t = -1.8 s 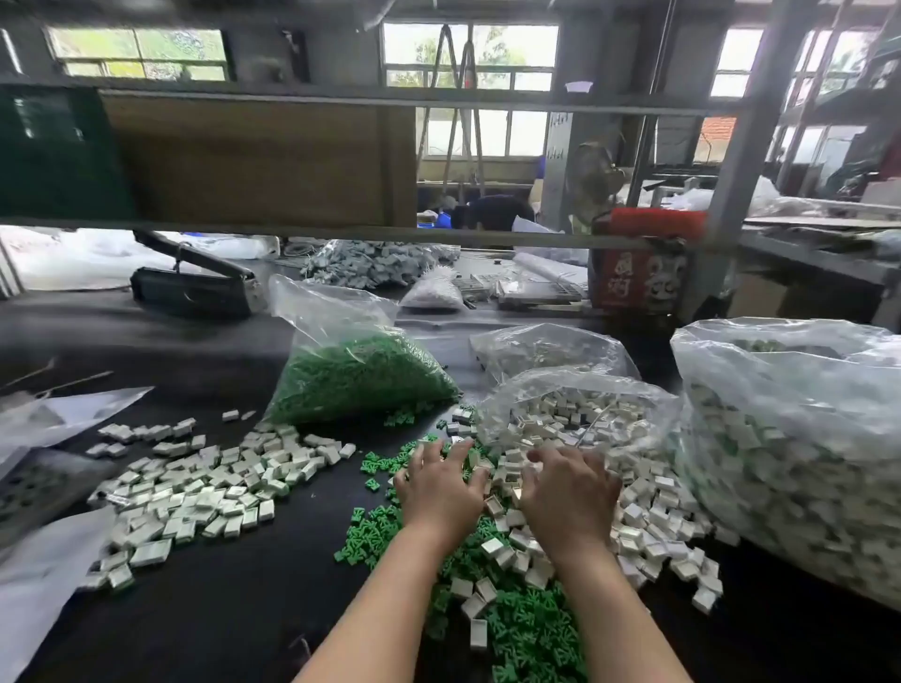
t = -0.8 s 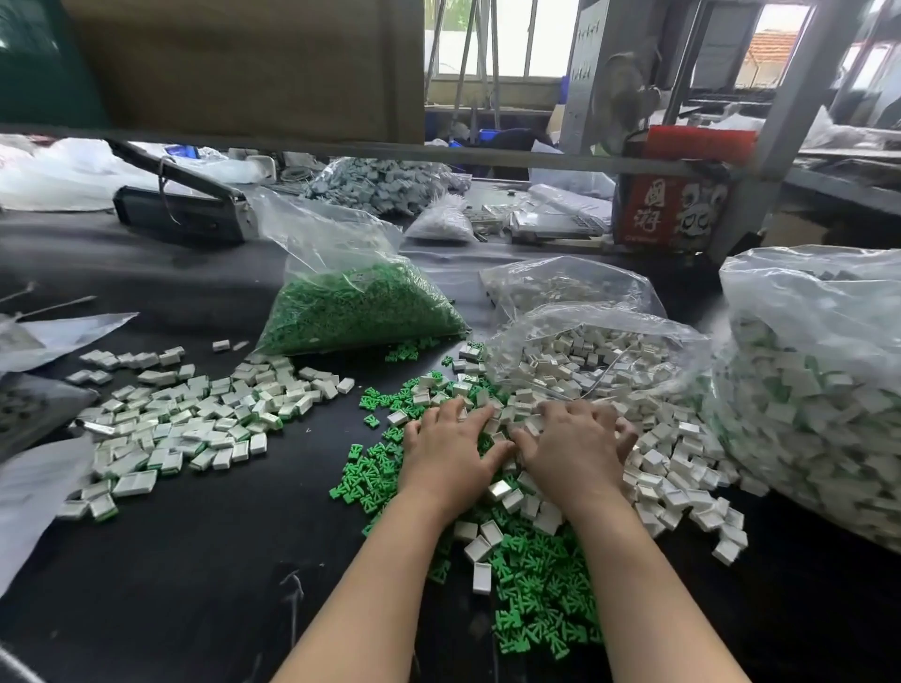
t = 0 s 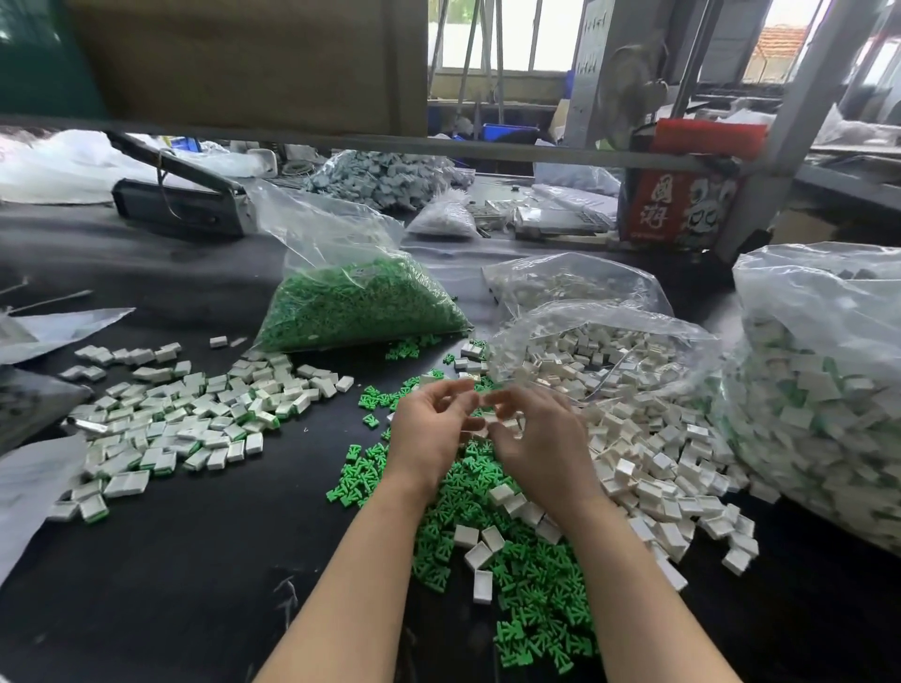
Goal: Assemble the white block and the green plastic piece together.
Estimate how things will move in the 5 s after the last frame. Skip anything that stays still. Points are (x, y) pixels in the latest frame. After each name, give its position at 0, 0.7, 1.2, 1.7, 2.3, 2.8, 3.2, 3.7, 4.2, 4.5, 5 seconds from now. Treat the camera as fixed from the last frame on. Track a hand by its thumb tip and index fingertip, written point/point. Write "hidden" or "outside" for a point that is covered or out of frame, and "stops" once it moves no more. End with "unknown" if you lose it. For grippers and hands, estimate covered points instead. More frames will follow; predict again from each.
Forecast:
small green plastic piece: hidden hidden hidden (496, 403) (501, 351) (507, 350) (509, 344) (504, 340) (498, 346) (498, 350) (494, 359)
small white block: hidden hidden hidden (483, 403) (492, 368) (492, 345) (494, 341) (491, 340) (489, 342) (490, 345) (488, 353)
left hand: (479, 393)/(477, 384) (472, 386)/(465, 380) (469, 398)/(466, 390) (477, 392)/(471, 384) (499, 374)/(492, 365) (499, 358)/(497, 339) (499, 354)/(497, 332) (498, 347)/(492, 337) (493, 353)/(492, 337) (494, 356)/(494, 341) (491, 362)/(494, 348)
right hand: (485, 419)/(480, 392) (454, 458)/(474, 436) (471, 428)/(475, 422) (496, 400)/(499, 398) (509, 343)/(510, 341) (512, 349)/(516, 339) (514, 346)/(522, 337) (511, 347)/(521, 337) (499, 352)/(508, 344) (499, 356)/(505, 346) (500, 363)/(507, 353)

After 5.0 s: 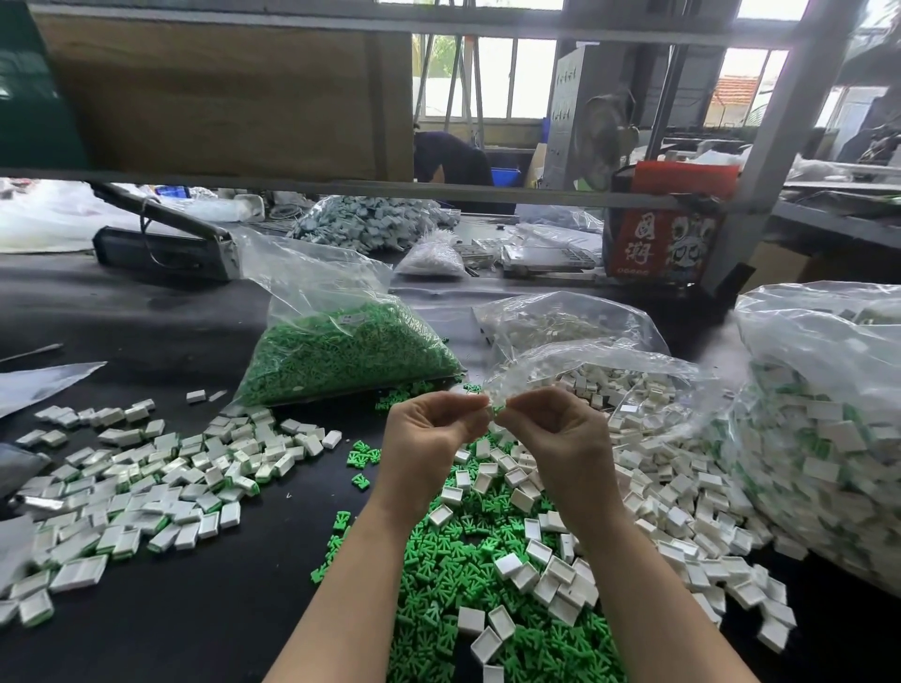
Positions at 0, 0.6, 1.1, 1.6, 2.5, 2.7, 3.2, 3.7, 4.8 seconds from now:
small white block: (487, 407) (489, 410) (490, 426) (484, 404) (488, 404) (489, 407) (491, 405) (490, 416) (497, 411)
left hand: (490, 417)/(493, 402) (485, 419)/(491, 404) (487, 434)/(494, 422) (486, 416)/(486, 399) (492, 419)/(489, 397) (489, 422)/(490, 400) (495, 415)/(492, 398) (491, 427)/(491, 411) (502, 420)/(503, 404)
right hand: (499, 417)/(507, 405) (493, 421)/(497, 450) (491, 437)/(497, 464) (516, 415)/(526, 448) (503, 409)/(498, 441) (503, 414)/(502, 446) (503, 409)/(505, 444) (497, 423)/(505, 455) (507, 408)/(496, 437)

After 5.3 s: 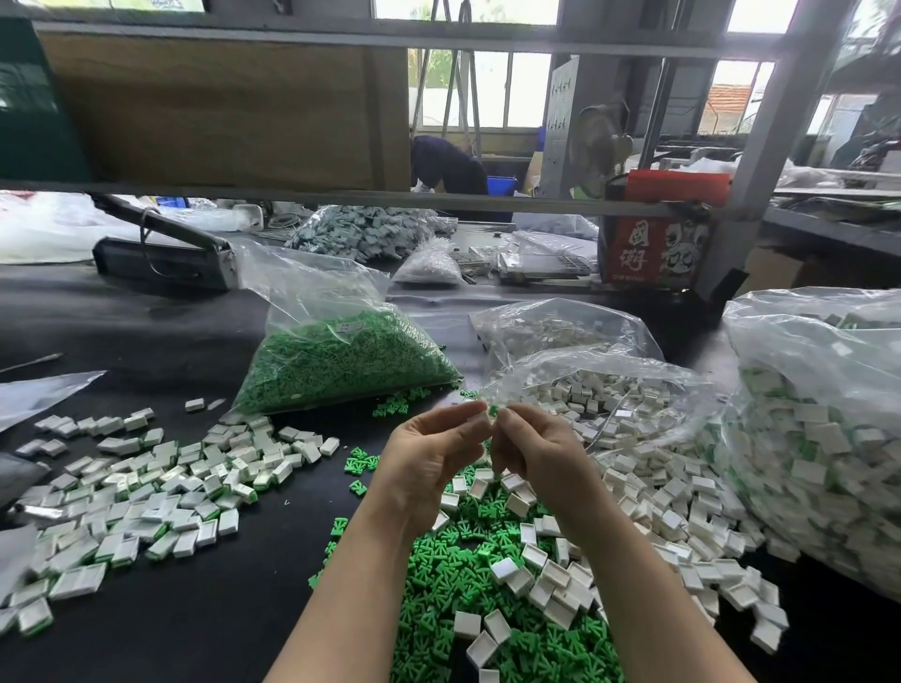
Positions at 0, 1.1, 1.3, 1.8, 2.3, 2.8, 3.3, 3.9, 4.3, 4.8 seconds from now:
small green plastic piece: (493, 411) (492, 432) (491, 434) (484, 443) (487, 431) (488, 431) (490, 439) (490, 437) (489, 442) (499, 431)
small white block: (489, 414) (489, 434) (488, 436) (483, 441) (483, 431) hidden hidden hidden hidden hidden
left hand: (489, 428)/(488, 406) (491, 443)/(493, 424) (490, 444)/(494, 427) (477, 450)/(487, 435) (490, 430)/(480, 446) (480, 425)/(477, 449) (488, 433)/(483, 458) (486, 433)/(479, 459) (488, 445)/(497, 474) (491, 434)/(496, 466)
right hand: (500, 414)/(495, 445) (490, 437)/(483, 470) (486, 438)/(477, 468) (478, 447)/(468, 472) (492, 437)/(506, 465) (495, 435)/(518, 461) (491, 444)/(511, 471) (487, 440)/(514, 469) (489, 431)/(491, 461) (503, 420)/(505, 453)

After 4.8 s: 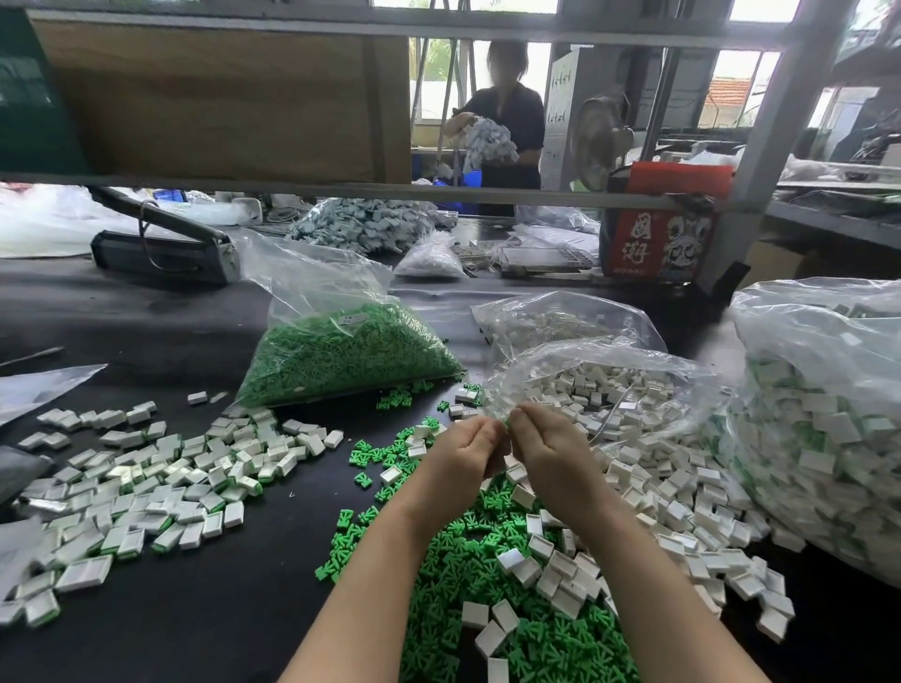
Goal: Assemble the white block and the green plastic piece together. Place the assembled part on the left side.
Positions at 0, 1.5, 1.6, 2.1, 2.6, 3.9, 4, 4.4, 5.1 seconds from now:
left hand: (496, 425)/(503, 457) (501, 450)/(496, 476) (501, 450)/(497, 475) (497, 438)/(496, 463) (491, 441)/(491, 467) (462, 473)/(446, 479) (462, 511)/(445, 496) (448, 513)/(446, 503) (462, 458)/(449, 444)
right hand: (509, 411)/(511, 444) (497, 446)/(502, 471) (497, 447)/(502, 474) (500, 425)/(510, 455) (494, 430)/(496, 459) (450, 553)/(463, 555) (460, 529)/(467, 517) (456, 517)/(457, 508) (469, 477)/(474, 475)

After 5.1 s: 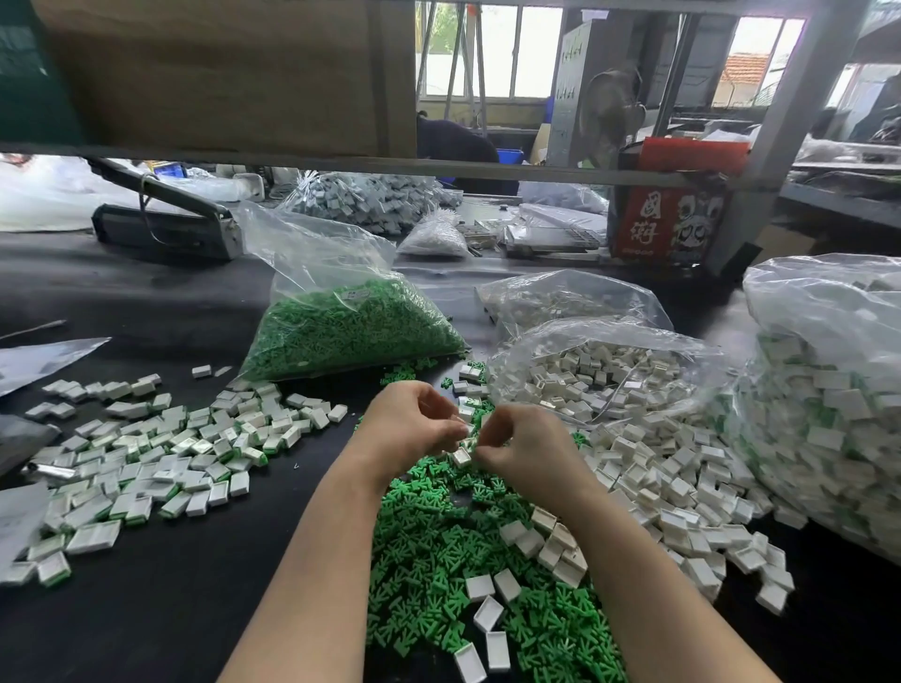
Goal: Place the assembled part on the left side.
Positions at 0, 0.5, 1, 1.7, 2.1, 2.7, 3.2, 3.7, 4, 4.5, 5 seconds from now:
small green plastic piece: hidden (489, 386) (496, 376) (491, 386) (492, 395) (492, 403) (491, 416) (497, 416) (500, 407) (504, 391) (511, 379)
small white block: hidden (471, 383) (486, 383) (487, 386) hidden hidden hidden hidden hidden (501, 394) (508, 383)
left hand: (466, 433)/(454, 419) (489, 401)/(477, 387) (492, 393)/(493, 385) (490, 394)/(487, 386) (486, 393)/(486, 425) (486, 403)/(486, 430) (493, 414)/(495, 432) (495, 417)/(502, 439) (490, 391)/(497, 418) (507, 395)/(518, 416) (516, 383)/(531, 379)
right hand: (473, 451)/(478, 449) (502, 383)/(504, 375) (505, 377)/(501, 372) (493, 387)/(494, 404) (499, 389)/(503, 417) (494, 405)/(502, 433) (492, 415)/(511, 444) (492, 417)/(503, 447) (489, 391)/(483, 421) (508, 373)/(512, 415) (518, 359)/(485, 397)

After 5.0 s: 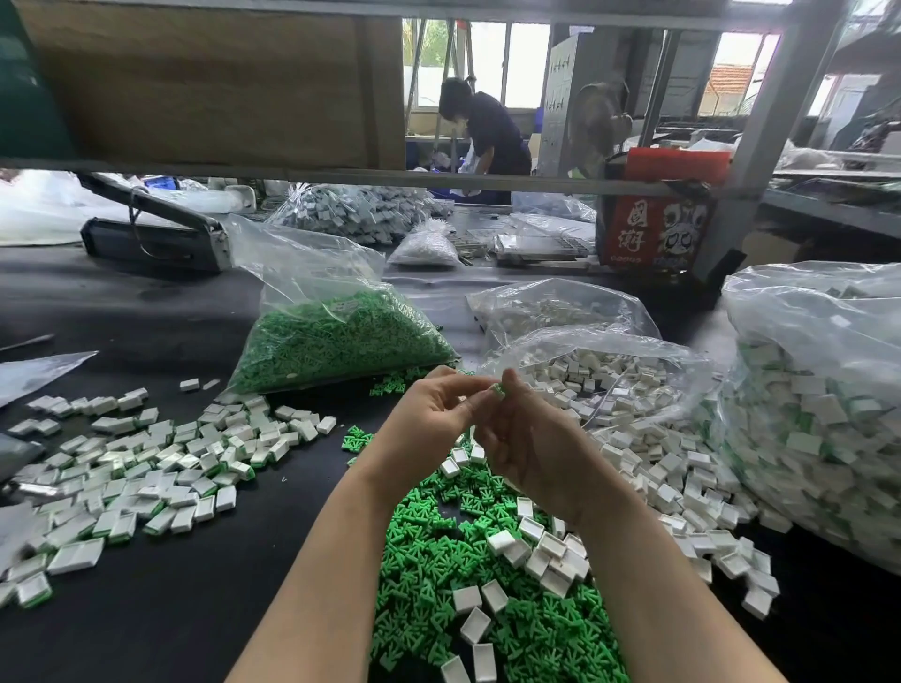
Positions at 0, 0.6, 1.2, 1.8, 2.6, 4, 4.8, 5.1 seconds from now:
small green plastic piece: (496, 389) (499, 390) hidden hidden hidden hidden (497, 384) (474, 380)
left hand: (501, 393)/(515, 388) (493, 392)/(510, 389) (488, 389)/(488, 405) (487, 404)/(502, 407) (484, 413)/(498, 418) (481, 417)/(494, 423) (493, 398)/(508, 394) (474, 389)/(479, 383)
right hand: (503, 369)/(471, 407) (504, 372)/(476, 415) (489, 378)/(477, 432) (470, 394)/(468, 435) (470, 401)/(482, 442) (466, 408)/(483, 447) (504, 379)/(498, 423) (506, 379)/(493, 429)

